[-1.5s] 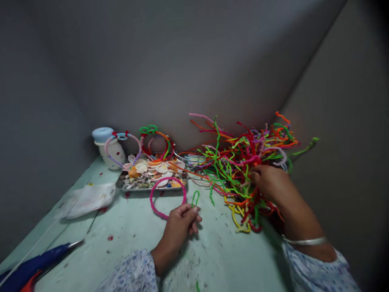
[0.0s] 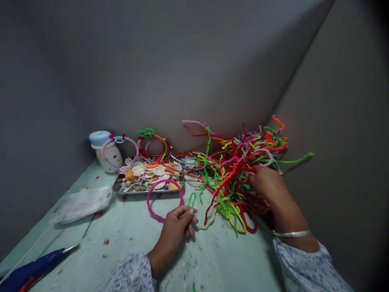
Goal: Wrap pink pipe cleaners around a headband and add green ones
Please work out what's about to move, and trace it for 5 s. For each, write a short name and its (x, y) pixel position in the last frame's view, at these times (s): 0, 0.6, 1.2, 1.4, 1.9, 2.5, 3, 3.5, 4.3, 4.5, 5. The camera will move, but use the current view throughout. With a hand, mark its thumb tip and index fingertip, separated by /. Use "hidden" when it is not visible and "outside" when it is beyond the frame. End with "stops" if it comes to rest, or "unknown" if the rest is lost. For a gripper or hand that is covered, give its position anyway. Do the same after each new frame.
tangled bunch of colorful pipe cleaners: (240, 166) (218, 161) (213, 164) (221, 165) (215, 165) (213, 164) (211, 163) (241, 159) (237, 159) (236, 159) (233, 159)
right hand: (250, 172)/(250, 174) (222, 172)/(226, 159) (223, 171)/(218, 166) (252, 166)/(249, 164) (243, 168)/(241, 166) (242, 169)/(242, 166) (221, 173)/(224, 158) (251, 157)/(258, 149) unknown

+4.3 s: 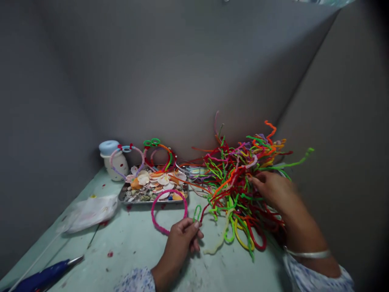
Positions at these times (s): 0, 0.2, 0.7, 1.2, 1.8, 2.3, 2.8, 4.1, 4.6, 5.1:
short green pipe cleaner: (198, 213) (198, 214) (197, 214) (197, 213) (198, 213) (197, 214) (196, 213) (185, 212) (192, 209) (202, 223)
tangled bunch of colorful pipe cleaners: (244, 171) (243, 171) (239, 172) (241, 174) (241, 174) (240, 176) (240, 180) (238, 187) stops
scissors with red and yellow handles: (249, 230) (249, 230) (249, 230) (249, 230) (249, 230) (249, 230) (249, 230) hidden (250, 257) (227, 256)
left hand: (201, 222)/(200, 231) (202, 222)/(201, 230) (201, 222)/(201, 230) (201, 222)/(201, 230) (201, 221)/(200, 230) (200, 221)/(201, 229) (199, 221)/(200, 227) (192, 223)/(194, 223) (197, 218)/(200, 217) (204, 228)/(208, 234)

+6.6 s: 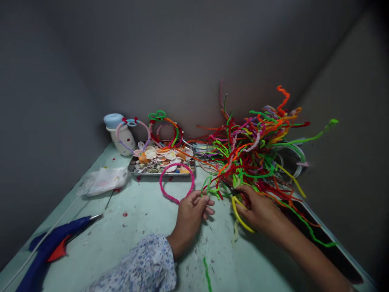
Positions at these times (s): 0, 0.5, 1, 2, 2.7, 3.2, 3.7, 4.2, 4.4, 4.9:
short green pipe cleaner: (207, 188) (212, 195) (209, 187) (192, 167) (204, 180) (207, 185) (209, 190) (206, 181) (206, 182) (200, 176)
scissors with red and yellow handles: (239, 204) (243, 219) stops
left hand: (210, 195)/(210, 195) (213, 204)/(214, 207) (203, 190)/(208, 192) (193, 172)/(197, 179) (207, 183)/(206, 191) (208, 188)/(207, 196) (209, 189)/(208, 196) (206, 182)/(206, 192) stops
right hand: (236, 204)/(234, 192) (222, 193)/(212, 187) (217, 184)/(211, 184) (192, 168)/(192, 168) (204, 173)/(205, 178) (206, 179)/(201, 179) (211, 184)/(205, 189) (209, 181)/(201, 174) (206, 181)/(200, 177) (199, 176)/(198, 178)

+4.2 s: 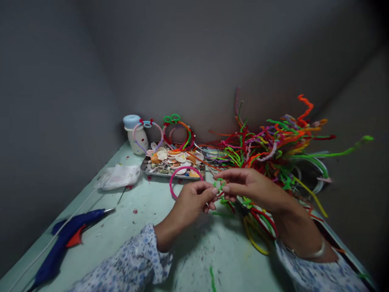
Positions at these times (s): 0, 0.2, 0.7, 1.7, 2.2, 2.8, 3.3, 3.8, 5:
pink-wrapped headband: (187, 184) (187, 184) (187, 184) (187, 187) (212, 190) (213, 191) (213, 190) (213, 192) (212, 203)
short green pipe cleaner: (219, 187) (220, 188) (214, 182) (217, 171) (224, 168) (220, 175) (216, 176) (215, 178) (217, 180)
left hand: (220, 188)/(218, 198) (222, 190)/(220, 200) (219, 190)/(218, 198) (176, 173)/(175, 170) (208, 180)/(205, 183) (212, 183)/(212, 181) (214, 185)/(215, 174) (211, 182)/(216, 179) (210, 186)/(214, 186)
right hand: (224, 188)/(215, 180) (221, 187)/(213, 182) (213, 182)/(211, 183) (214, 172)/(213, 174) (220, 170)/(219, 170) (220, 177)/(215, 172) (217, 178)/(212, 169) (216, 184)/(207, 170) (218, 184)/(214, 186)

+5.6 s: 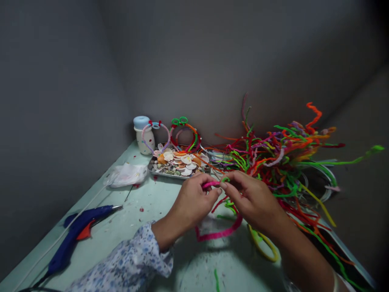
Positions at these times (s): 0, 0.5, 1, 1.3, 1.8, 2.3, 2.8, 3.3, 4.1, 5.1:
pink-wrapped headband: (219, 211) (218, 212) (217, 205) (215, 193) (205, 196) (204, 196) (205, 198) (206, 199) (208, 202) (210, 208)
short green pipe cleaner: (225, 180) (224, 182) (224, 178) (232, 170) (221, 176) (221, 178) (219, 177) (220, 177) stops
left hand: (219, 189)/(221, 188) (218, 187)/(219, 189) (216, 185)/(215, 177) (226, 189)/(231, 186) (213, 181)/(217, 183) (214, 183)/(215, 186) (213, 184)/(214, 184) (212, 183)/(214, 184) (219, 185)/(217, 187) (217, 192)/(222, 195)
right hand: (224, 185)/(220, 186) (220, 185)/(221, 188) (223, 181)/(220, 182) (229, 173)/(227, 172) (217, 178)/(214, 178) (219, 180)/(215, 181) (218, 181)/(215, 183) (218, 181)/(214, 183) (221, 179)/(218, 183) (220, 182)/(219, 186)

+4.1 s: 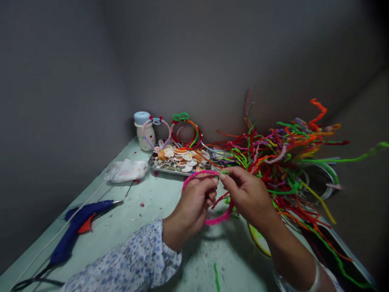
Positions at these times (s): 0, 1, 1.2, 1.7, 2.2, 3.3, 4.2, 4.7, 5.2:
pink-wrapped headband: (208, 197) (211, 203) (211, 199) (211, 195) (206, 201) (221, 200) (220, 194) (224, 192) (225, 190)
left hand: (220, 181)/(218, 183) (218, 188)/(223, 190) (218, 183)/(222, 179) (220, 178)/(220, 185) (217, 182)/(218, 186) (221, 182)/(220, 185) (220, 178)/(220, 177) (224, 180)/(226, 175) (226, 181)/(225, 177)
right hand: (222, 175)/(219, 178) (221, 178)/(220, 182) (223, 174)/(221, 177) (222, 176)/(221, 177) (220, 178)/(218, 180) (223, 178)/(219, 178) (220, 182)/(221, 186) (225, 179)/(225, 186) (227, 178)/(225, 185)

